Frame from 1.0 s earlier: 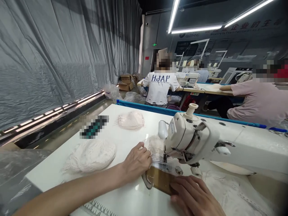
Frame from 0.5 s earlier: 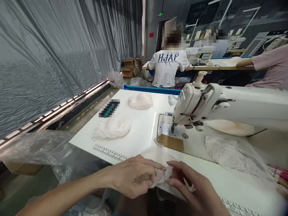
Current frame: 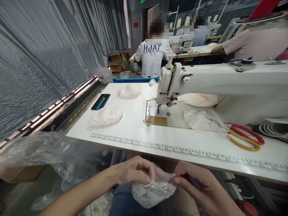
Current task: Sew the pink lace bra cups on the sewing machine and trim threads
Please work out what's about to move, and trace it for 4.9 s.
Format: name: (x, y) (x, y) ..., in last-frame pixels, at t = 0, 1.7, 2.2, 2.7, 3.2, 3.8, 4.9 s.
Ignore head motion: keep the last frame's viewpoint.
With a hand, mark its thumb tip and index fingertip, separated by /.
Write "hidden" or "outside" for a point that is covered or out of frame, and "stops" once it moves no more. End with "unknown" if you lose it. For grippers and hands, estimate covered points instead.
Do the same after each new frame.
pink lace bra cup: (153, 191) hidden hidden (159, 172) (161, 203) (156, 200) (154, 201)
pink lace bra cup: (202, 122) (202, 122) (199, 122) (177, 202) hidden hidden hidden

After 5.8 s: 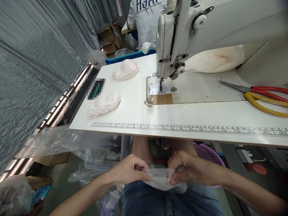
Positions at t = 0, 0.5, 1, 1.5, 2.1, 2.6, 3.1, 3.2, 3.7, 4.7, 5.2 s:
pink lace bra cup: (163, 179) (144, 159) (158, 171) (164, 177) (163, 178) (161, 176) (162, 176) (163, 176) (160, 181) (163, 180) (163, 181)
left hand: (153, 179)/(150, 179) (149, 150)/(143, 155) (155, 179)/(154, 167) (158, 180)/(159, 177) (155, 184)/(158, 180) (152, 185)/(158, 179) (155, 188)/(159, 178) (160, 187)/(158, 180) (160, 184)/(158, 184) (162, 189)/(160, 181) (163, 185)/(161, 182)
right hand: (167, 180)/(170, 183) (151, 167)/(144, 161) (159, 165)/(160, 173) (165, 172)/(167, 179) (164, 175)/(166, 179) (164, 169)/(166, 174) (161, 173)/(163, 177) (159, 172)/(162, 179) (161, 181)/(166, 185) (160, 184)/(165, 192) (162, 184)/(168, 188)

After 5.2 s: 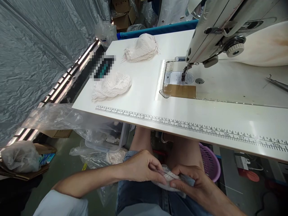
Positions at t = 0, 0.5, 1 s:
left hand: (170, 185)/(165, 179) (169, 186)/(165, 177) (177, 185)/(172, 180)

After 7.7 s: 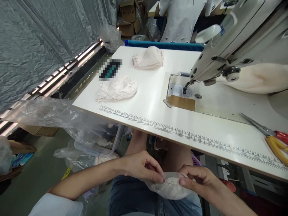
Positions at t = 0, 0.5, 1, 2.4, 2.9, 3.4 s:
pink lace bra cup: (170, 187) (155, 117) (150, 56) stops
pink lace piece: hidden hidden hidden (121, 85) (132, 86) (154, 89)
pink lace piece: hidden hidden hidden (129, 83) (151, 54) outside
left hand: (165, 190)/(167, 184) (124, 114)/(141, 103) (139, 51)/(137, 41) (125, 82)/(127, 83) unknown
right hand: (177, 181)/(181, 189) (164, 81)/(167, 94) (159, 39)/(160, 39) (130, 76)/(135, 88) (175, 23)/(155, 48) outside

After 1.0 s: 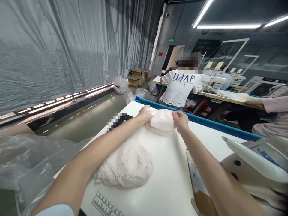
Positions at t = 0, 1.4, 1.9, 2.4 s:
pink lace piece: hidden (136, 164) (161, 196) outside
pink lace piece: hidden (149, 173) (217, 196) hidden
left hand: (154, 116)/(152, 106) (142, 162)/(143, 164) unknown
right hand: (172, 110)/(172, 109) (155, 167)/(157, 181) (261, 181)/(216, 179) unknown

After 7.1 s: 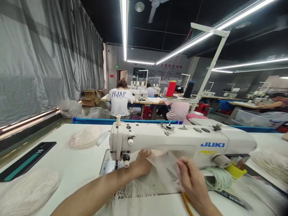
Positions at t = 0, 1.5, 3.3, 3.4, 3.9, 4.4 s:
sheer mesh lining piece: (165, 168) outside (85, 192) stops
sheer mesh lining piece: hidden hidden (152, 152) (152, 153) (178, 203) hidden
right hand: (177, 159)/(174, 162) outside (151, 145)/(152, 141) (154, 150)/(154, 146) (180, 209)/(175, 215) unknown

